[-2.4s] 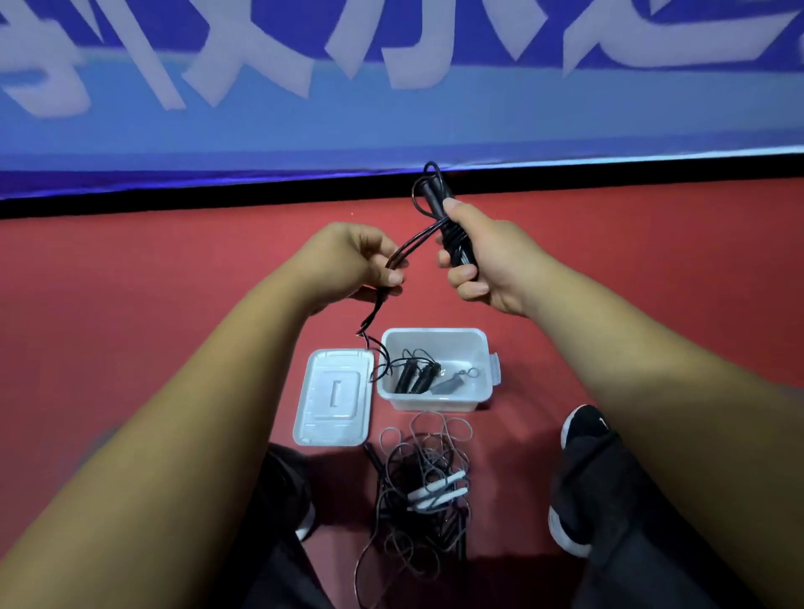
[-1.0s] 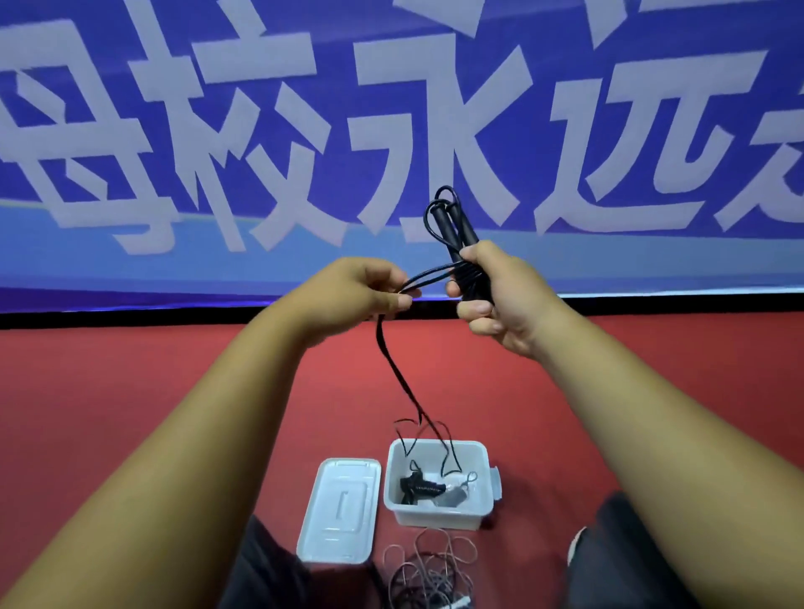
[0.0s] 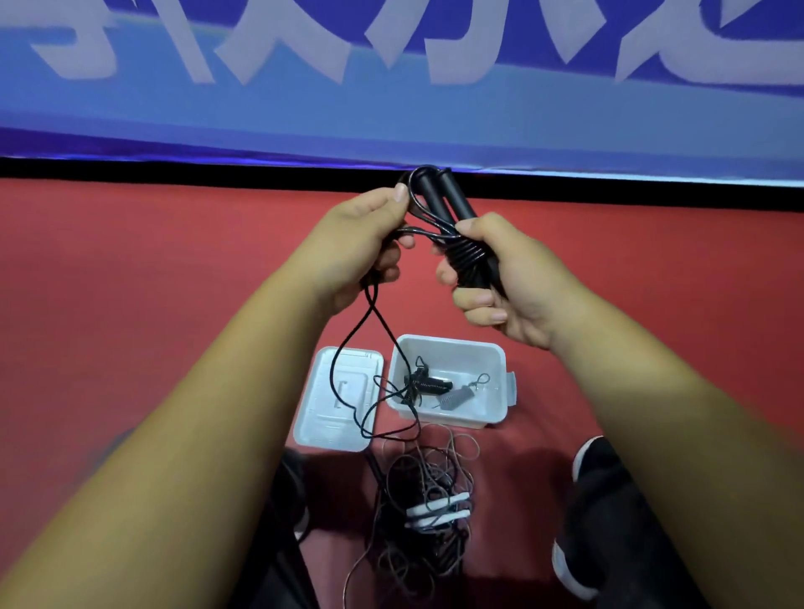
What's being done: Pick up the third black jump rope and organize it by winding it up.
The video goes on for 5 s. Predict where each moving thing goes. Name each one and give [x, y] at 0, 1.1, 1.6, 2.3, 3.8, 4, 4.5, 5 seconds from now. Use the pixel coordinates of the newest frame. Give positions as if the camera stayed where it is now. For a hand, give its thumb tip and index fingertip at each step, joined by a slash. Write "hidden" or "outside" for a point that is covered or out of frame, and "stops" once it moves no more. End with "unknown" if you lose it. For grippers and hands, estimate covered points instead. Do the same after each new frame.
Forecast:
black jump rope: [464, 249] [492, 251] [473, 299] [451, 329] [460, 277] [454, 287] [468, 273] [451, 295]
left hand: [406, 189]/[420, 214] [421, 297]/[434, 306] [422, 277]/[432, 280] [412, 305]/[456, 286] [417, 296]/[421, 293] [414, 297]/[417, 295] [424, 293]/[430, 292] [418, 306]/[421, 303]
right hand: [457, 229]/[438, 254] [483, 236]/[485, 251] [462, 294]/[421, 322] [453, 343]/[460, 347] [463, 256]/[444, 286] [456, 265]/[438, 296] [474, 236]/[455, 280] [444, 265]/[424, 318]

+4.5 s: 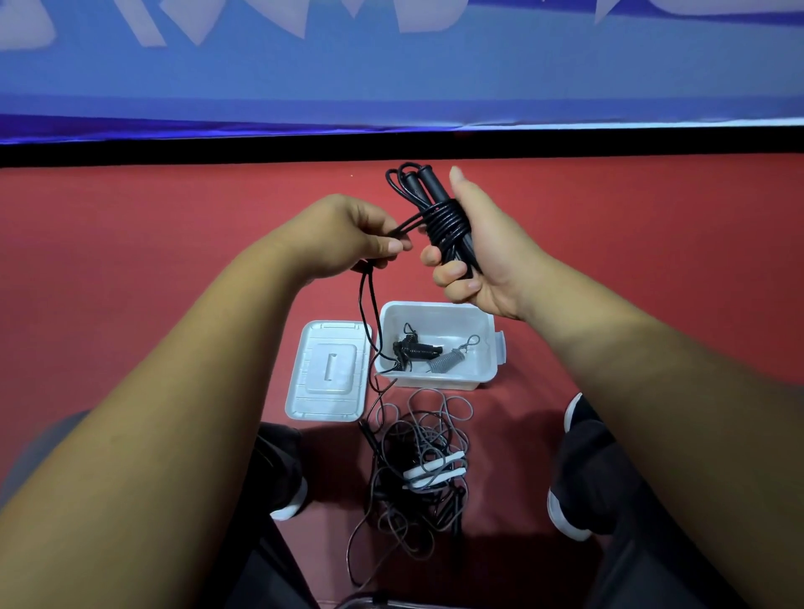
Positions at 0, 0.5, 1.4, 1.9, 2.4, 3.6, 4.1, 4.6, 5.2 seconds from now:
black jump rope: [443, 222] [427, 247] [419, 323] [434, 265] [447, 237] [432, 263] [429, 318] [438, 278] [455, 244]
left hand: [399, 248]/[406, 246] [395, 262]/[397, 258] [395, 273]/[409, 261] [390, 280]/[384, 274] [422, 245]/[406, 242] [388, 249]/[386, 262] [393, 259]/[406, 250] [385, 269]/[404, 251] [414, 245]/[411, 247]
right hand: [447, 179]/[431, 230] [416, 213]/[400, 272] [401, 325]/[408, 338] [417, 272]/[431, 280] [447, 183]/[437, 246] [414, 238]/[376, 279] [398, 306]/[400, 328] [414, 268]/[425, 281] [447, 197]/[445, 251]

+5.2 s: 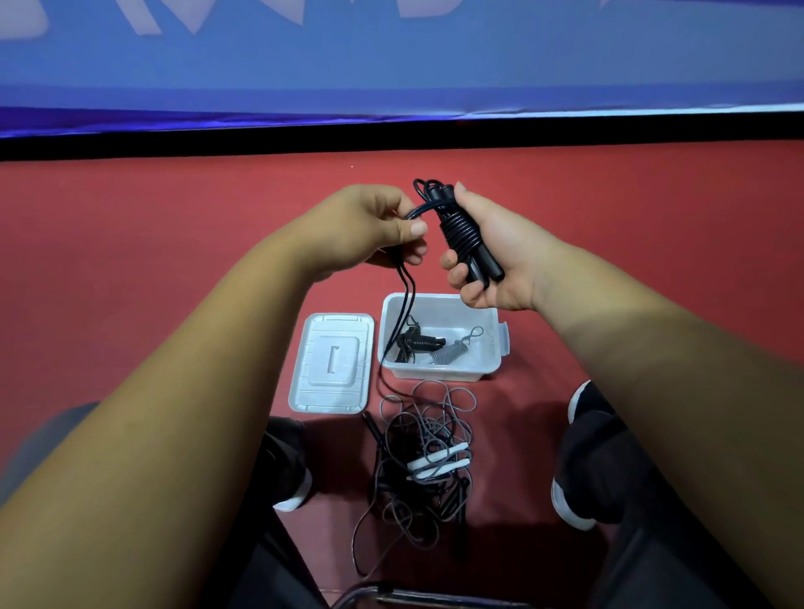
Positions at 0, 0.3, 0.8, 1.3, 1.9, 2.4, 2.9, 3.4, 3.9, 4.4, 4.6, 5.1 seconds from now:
black jump rope: [460, 232] [465, 221] [447, 233] [446, 233] [438, 295] [441, 313] [459, 264] [450, 245] [464, 234] [448, 260] [454, 266] [448, 316]
left hand: [418, 233]/[416, 236] [412, 243]/[412, 239] [406, 251]/[401, 251] [400, 265]/[403, 255] [391, 253]/[411, 254] [404, 259]/[424, 247] [394, 258]/[407, 240] [407, 243]/[399, 251] [401, 256]/[413, 238] [398, 266]/[409, 257] [403, 260]/[406, 268] [406, 263]/[419, 256]
right hand: [452, 184]/[450, 240] [450, 186]/[460, 232] [431, 191]/[433, 238] [429, 196]/[422, 242] [408, 277]/[371, 299] [411, 312]/[400, 321] [427, 257]/[443, 263] [442, 198]/[432, 223] [448, 182]/[448, 234] [420, 221]/[405, 283] [424, 228]/[390, 290] [406, 300]/[422, 335]

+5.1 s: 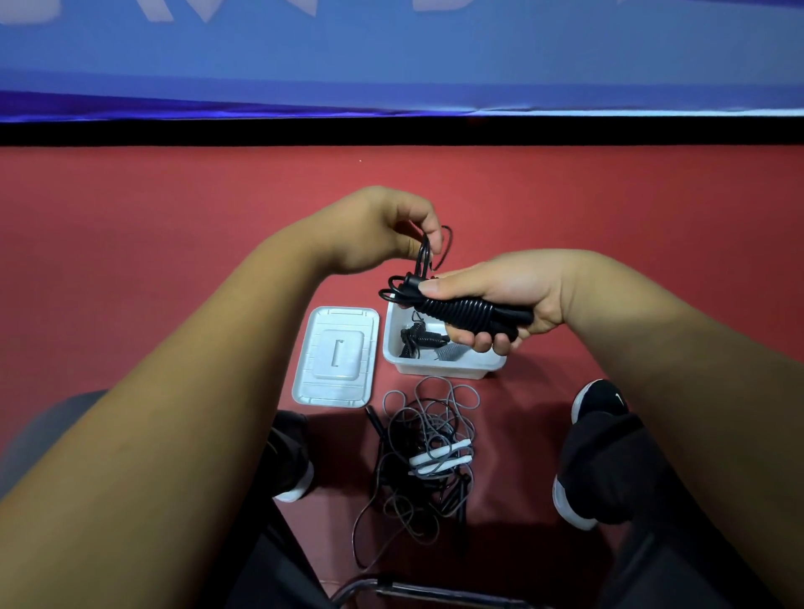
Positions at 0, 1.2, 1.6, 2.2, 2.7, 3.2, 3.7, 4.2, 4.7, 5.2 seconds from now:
black jump rope: [460, 310] [458, 253] [462, 247] [465, 246] [465, 251] [463, 256] [453, 301] [455, 309] [463, 275] [471, 258]
left hand: [418, 256]/[432, 249] [412, 266]/[403, 259] [428, 251]/[410, 247] [428, 241]/[426, 251] [424, 266]/[427, 260] [411, 260]/[418, 257] [396, 268]/[409, 262] [416, 248]/[429, 244] [409, 260]/[419, 238] [439, 241]/[440, 257]
right hand: [418, 293]/[433, 329] [440, 267]/[444, 254] [442, 264]/[446, 250] [446, 261]/[454, 247] [440, 202]/[440, 248] [439, 217]/[435, 270] [421, 265]/[387, 306] [414, 282]/[419, 303] [427, 241]/[433, 261] [452, 207]/[439, 257]

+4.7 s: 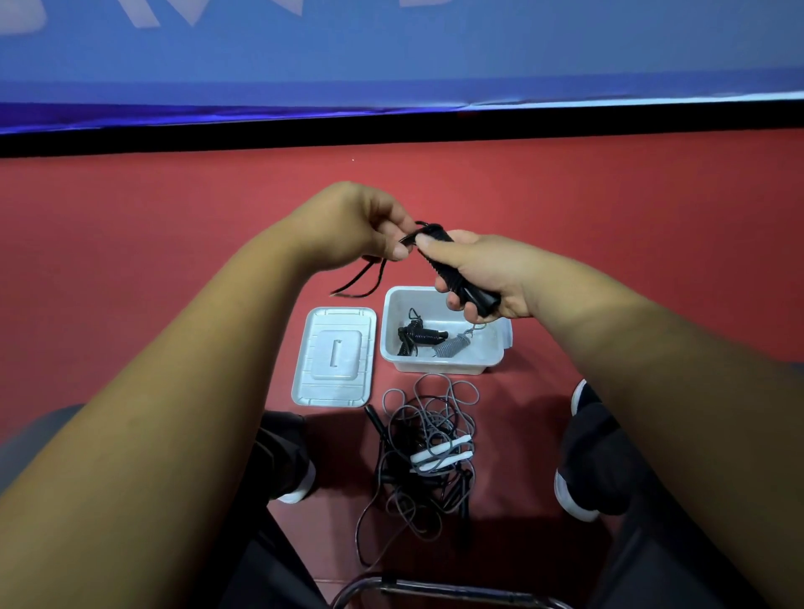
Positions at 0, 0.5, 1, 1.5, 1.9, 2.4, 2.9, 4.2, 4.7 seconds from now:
black jump rope: [454, 271] [461, 254] [466, 255] [458, 264] [450, 291] [470, 255] [457, 274] [454, 267] [463, 266]
left hand: [399, 258]/[409, 235] [429, 238]/[430, 253] [414, 248]/[422, 260] [403, 291]/[410, 293] [390, 279]/[391, 280] [403, 313]/[427, 318] [396, 281]/[399, 292] [386, 238]/[408, 236] [392, 235]/[401, 207]
right hand: [417, 238]/[424, 258] [440, 203]/[429, 253] [443, 208]/[436, 260] [428, 219]/[414, 280] [412, 250]/[387, 317] [447, 212]/[450, 256] [425, 237]/[408, 302] [447, 211]/[428, 265] [452, 215]/[443, 262]

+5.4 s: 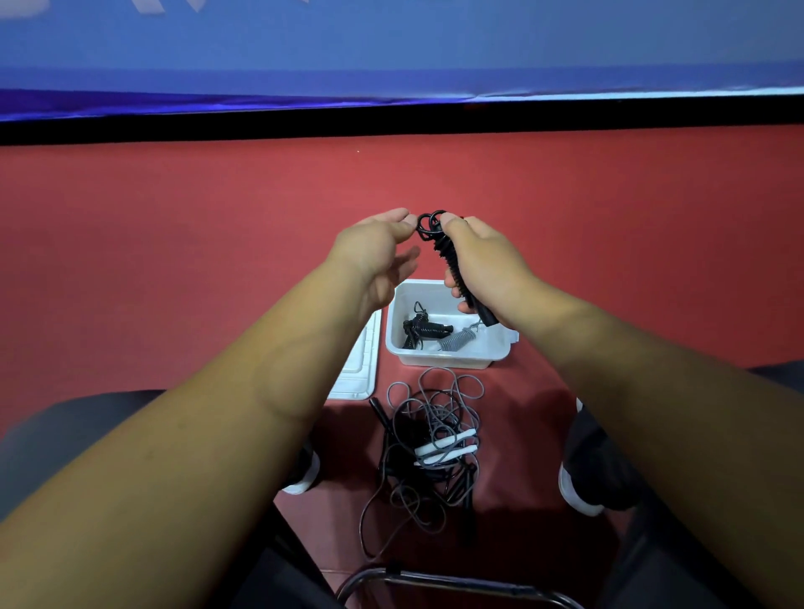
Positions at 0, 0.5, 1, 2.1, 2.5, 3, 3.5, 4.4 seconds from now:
black jump rope: [455, 264] [459, 262] [458, 266] [451, 277] [458, 271] [468, 269] [468, 263] [456, 324]
left hand: [417, 228]/[415, 217] [415, 245]/[435, 220] [414, 235]/[413, 218] [410, 201]/[407, 223] [397, 201]/[405, 204] [386, 198]/[402, 200] [377, 224]/[391, 227] [388, 305]/[396, 307]
right hand: [445, 216]/[440, 244] [456, 212]/[441, 235] [445, 214]/[435, 251] [430, 240]/[425, 265] [437, 238]/[441, 258] [450, 218]/[431, 266] [450, 218]/[435, 266] [462, 312]/[465, 317]

